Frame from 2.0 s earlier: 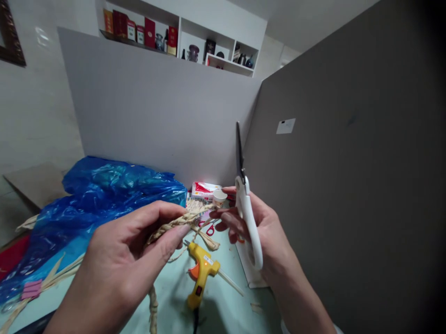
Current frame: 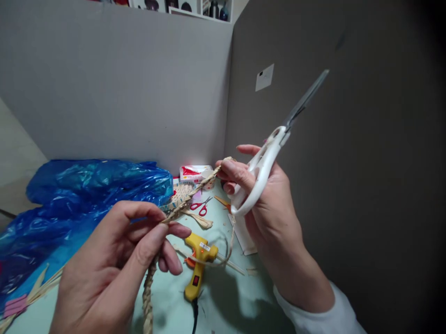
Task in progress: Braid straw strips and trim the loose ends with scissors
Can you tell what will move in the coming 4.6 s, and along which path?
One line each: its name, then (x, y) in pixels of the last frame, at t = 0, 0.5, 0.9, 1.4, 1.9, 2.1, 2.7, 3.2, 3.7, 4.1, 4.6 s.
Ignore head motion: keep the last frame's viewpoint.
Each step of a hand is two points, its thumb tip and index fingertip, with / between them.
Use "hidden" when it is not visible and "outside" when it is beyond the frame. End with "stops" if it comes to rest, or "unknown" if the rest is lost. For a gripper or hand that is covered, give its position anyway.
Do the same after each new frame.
white-handled scissors: (277, 142) (244, 156) (218, 166) (201, 170) (175, 215) (178, 209) (175, 208) (202, 173) (201, 169) (200, 168) (195, 179)
braided straw rope: (171, 217) (179, 223) (192, 239) (150, 218) (87, 192) (84, 191) (103, 203) (122, 196) (146, 209) (161, 208) (169, 210)
left hand: (167, 221)/(161, 222) (179, 220)/(179, 222) (188, 234)/(200, 227) (148, 208)/(146, 189) (85, 204)/(61, 165) (75, 199)/(62, 166) (94, 195)/(87, 171) (118, 189)/(110, 173) (149, 202)/(146, 173) (170, 207)/(170, 202) (175, 211)/(179, 207)
right hand: (225, 157)/(243, 148) (210, 168)/(225, 162) (190, 184)/(205, 176) (183, 202)/(190, 179) (205, 230)/(172, 197) (206, 225)/(175, 190) (204, 224)/(172, 192) (177, 202)/(187, 188) (165, 205)/(185, 182) (165, 208)/(187, 182) (177, 207)/(187, 187)

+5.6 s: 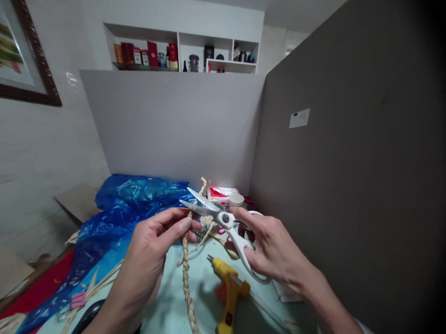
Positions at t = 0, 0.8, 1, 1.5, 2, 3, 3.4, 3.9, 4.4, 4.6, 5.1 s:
white-handled scissors: (225, 220) (228, 224) (229, 218) (254, 199) (269, 192) (233, 211) (221, 231) (225, 226) (227, 226) (227, 222) (257, 199)
braided straw rope: (186, 232) (179, 242) (184, 239) (214, 234) (224, 237) (215, 233) (181, 234) (181, 239) (183, 241) (185, 242) (220, 232)
left hand: (197, 215)/(197, 216) (195, 224)/(196, 220) (199, 224)/(196, 217) (213, 234)/(213, 242) (221, 242)/(220, 238) (218, 234)/(226, 249) (191, 214)/(189, 203) (192, 214)/(197, 206) (194, 216)/(202, 210) (194, 216)/(200, 222) (223, 239)/(234, 249)
right hand: (238, 241)/(225, 220) (257, 230)/(231, 209) (250, 228)/(231, 212) (233, 216)/(238, 203) (234, 220)/(251, 200) (222, 228)/(219, 223) (230, 261)/(220, 235) (240, 249)/(221, 216) (249, 241)/(224, 222) (232, 239)/(223, 225) (233, 219)/(237, 205)

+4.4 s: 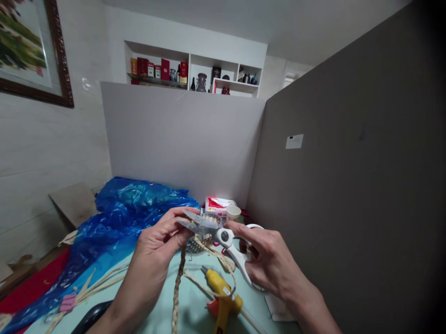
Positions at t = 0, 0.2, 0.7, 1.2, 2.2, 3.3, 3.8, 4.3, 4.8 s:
white-handled scissors: (224, 237) (225, 232) (254, 212) (283, 209) (281, 206) (245, 214) (255, 207) (246, 212) (240, 219)
braided straw rope: (185, 246) (187, 247) (219, 241) (227, 247) (226, 262) (222, 251) (208, 252) (232, 262) (215, 237)
left hand: (196, 223)/(204, 218) (197, 223)/(202, 229) (222, 246)/(231, 257) (229, 253)/(230, 274) (229, 261)/(223, 237) (226, 254)/(221, 237) (215, 240)/(207, 220) (232, 266)/(226, 262) (217, 234)/(218, 231)
right hand: (244, 253)/(222, 232) (229, 249)/(221, 235) (232, 229)/(236, 216) (247, 218)/(258, 208) (253, 213)/(264, 210) (224, 245)/(236, 227) (234, 229)/(246, 219) (229, 235)/(233, 219) (220, 254)/(224, 237)

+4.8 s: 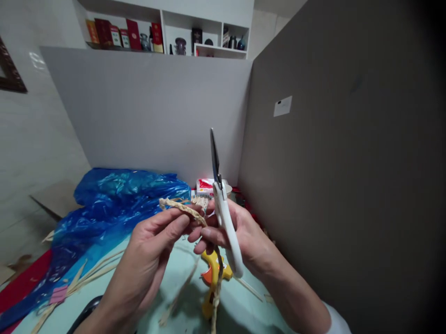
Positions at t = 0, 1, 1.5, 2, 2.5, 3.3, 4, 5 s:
white-handled scissors: (220, 195) (230, 187) (262, 179) (249, 175) (227, 191) (213, 211) (211, 208) (217, 204)
braided straw rope: (195, 216) (183, 213) (208, 223) (219, 235) (185, 209) (156, 190) (164, 190) (161, 197)
left hand: (196, 213)/(200, 210) (193, 218)/(204, 204) (214, 231)/(211, 226) (220, 244)/(223, 260) (190, 211)/(197, 221) (160, 200)/(167, 198) (164, 204)/(168, 221) (156, 197)/(165, 208)
right hand: (197, 233)/(207, 215) (205, 215)/(215, 204) (226, 193)/(239, 187) (223, 195)/(233, 193) (216, 210)/(221, 199) (232, 231)/(209, 202) (233, 219)/(210, 201) (221, 220)/(213, 196)

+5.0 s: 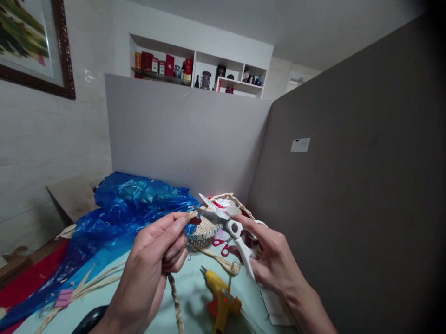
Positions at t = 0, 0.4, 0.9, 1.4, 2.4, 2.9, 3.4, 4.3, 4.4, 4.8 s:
white-handled scissors: (234, 228) (232, 232) (236, 228) (231, 229) (243, 213) (272, 213) (260, 220) (226, 241) stops
braided straw rope: (193, 215) (190, 214) (194, 217) (191, 214) (201, 220) (224, 242) (229, 251) (183, 236) (180, 241) (178, 242)
left hand: (191, 214)/(194, 225) (188, 213)/(193, 209) (193, 218)/(195, 217) (192, 217)/(191, 214) (202, 223)/(203, 218) (219, 244)/(213, 236) (227, 258)/(230, 257) (187, 218)/(193, 215) (185, 218)/(192, 217) (183, 217)/(193, 219)
right hand: (238, 245)/(232, 220) (250, 246)/(233, 219) (263, 244)/(240, 212) (252, 244)/(233, 214) (231, 234)/(232, 219) (240, 233)/(243, 225) (238, 233)/(236, 228) (235, 270)/(223, 239) (240, 268)/(224, 232) (257, 263)/(231, 222)

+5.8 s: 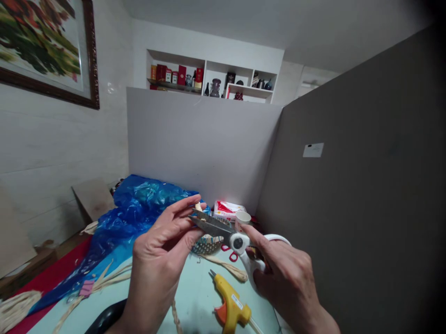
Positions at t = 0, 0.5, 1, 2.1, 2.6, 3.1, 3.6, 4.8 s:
white-handled scissors: (238, 243) (256, 223) (260, 218) (289, 216) (287, 215) (274, 218) (281, 216) (238, 239)
braided straw rope: (199, 210) (211, 221) (230, 242) (233, 246) (234, 256) (233, 247) (239, 251) (202, 235)
left hand: (201, 223)/(209, 223) (210, 225)/(217, 231) (233, 244)/(233, 260) (227, 252)/(233, 257) (233, 250)/(237, 262) (233, 252)/(233, 253) (240, 255)/(239, 258) (209, 227)/(212, 223)
right hand: (268, 264)/(244, 227) (250, 241)/(246, 225) (244, 232)/(243, 224) (253, 238)/(264, 217) (254, 234)/(266, 220) (251, 231)/(256, 223) (255, 235)/(259, 220) (260, 261)/(236, 229)

